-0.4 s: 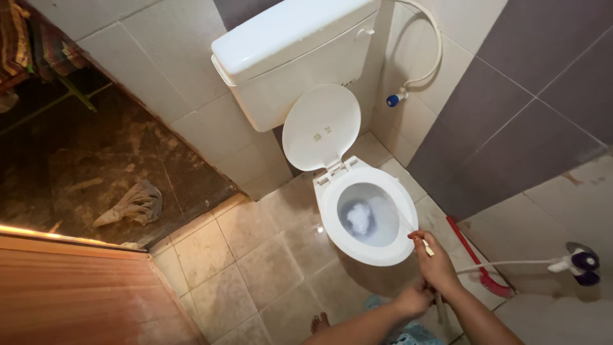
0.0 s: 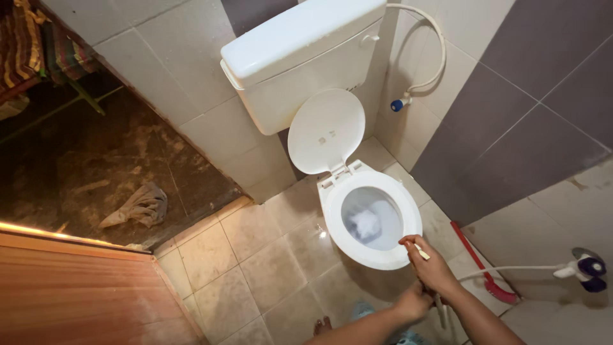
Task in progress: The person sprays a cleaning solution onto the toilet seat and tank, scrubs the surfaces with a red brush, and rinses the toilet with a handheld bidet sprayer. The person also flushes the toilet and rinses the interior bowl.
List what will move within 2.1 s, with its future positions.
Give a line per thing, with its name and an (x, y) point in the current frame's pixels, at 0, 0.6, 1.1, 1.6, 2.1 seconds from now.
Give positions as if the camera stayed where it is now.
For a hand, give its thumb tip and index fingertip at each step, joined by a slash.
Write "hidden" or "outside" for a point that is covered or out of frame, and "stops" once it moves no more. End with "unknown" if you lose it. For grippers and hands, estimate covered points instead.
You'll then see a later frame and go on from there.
white handheld bidet sprayer with hose: (421, 252) (418, 247) (420, 242) (416, 238) (414, 238)
left hand: (434, 291)/(434, 291) (430, 287)/(434, 283) (426, 281)/(430, 276) (420, 280)/(423, 273) (419, 280)/(424, 273)
right hand: (408, 244)/(400, 246) (404, 239)/(396, 241) (404, 233)/(397, 232) (401, 231)/(393, 230) (400, 230)/(391, 229)

